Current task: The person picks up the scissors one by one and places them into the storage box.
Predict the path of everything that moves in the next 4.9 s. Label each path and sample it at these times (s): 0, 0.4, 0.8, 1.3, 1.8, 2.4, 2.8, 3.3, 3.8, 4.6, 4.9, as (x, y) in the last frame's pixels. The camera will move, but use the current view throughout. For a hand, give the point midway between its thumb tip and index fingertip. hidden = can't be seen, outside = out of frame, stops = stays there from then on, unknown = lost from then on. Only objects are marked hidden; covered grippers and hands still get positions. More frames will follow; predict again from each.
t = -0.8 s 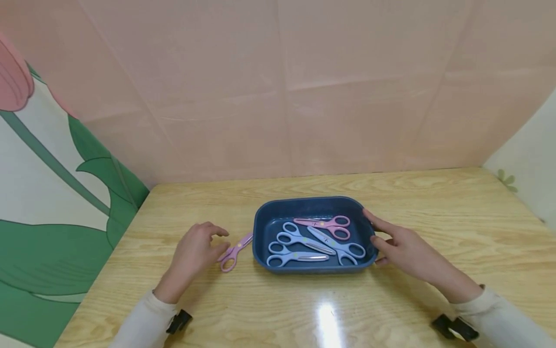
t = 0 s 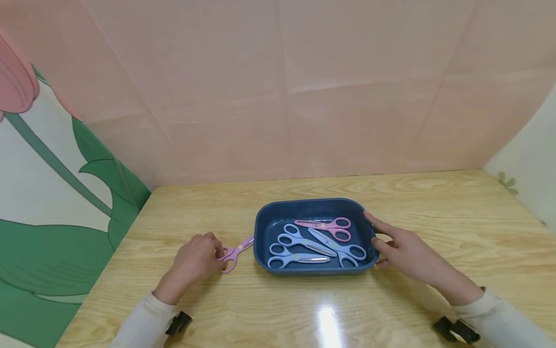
pink scissors: (236, 251) (236, 251) (234, 241) (232, 235) (232, 236) (231, 235) (232, 236) (233, 236) (227, 231) (218, 223) (222, 225)
left hand: (234, 264) (233, 263) (234, 246) (231, 240) (232, 241) (233, 239) (234, 240) (232, 239) (226, 235) (214, 227) (218, 229)

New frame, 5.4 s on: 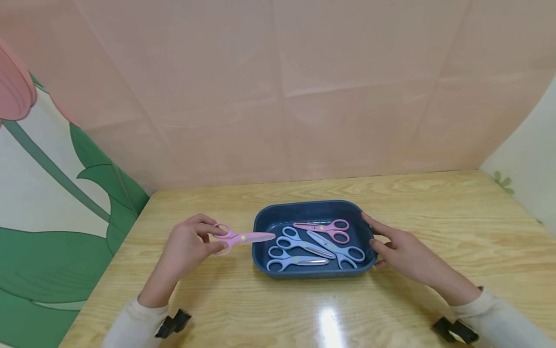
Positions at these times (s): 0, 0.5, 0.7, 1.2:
pink scissors: (241, 238) (263, 249) (270, 246) (282, 245)
left hand: (236, 241) (261, 246) (268, 245) (279, 244)

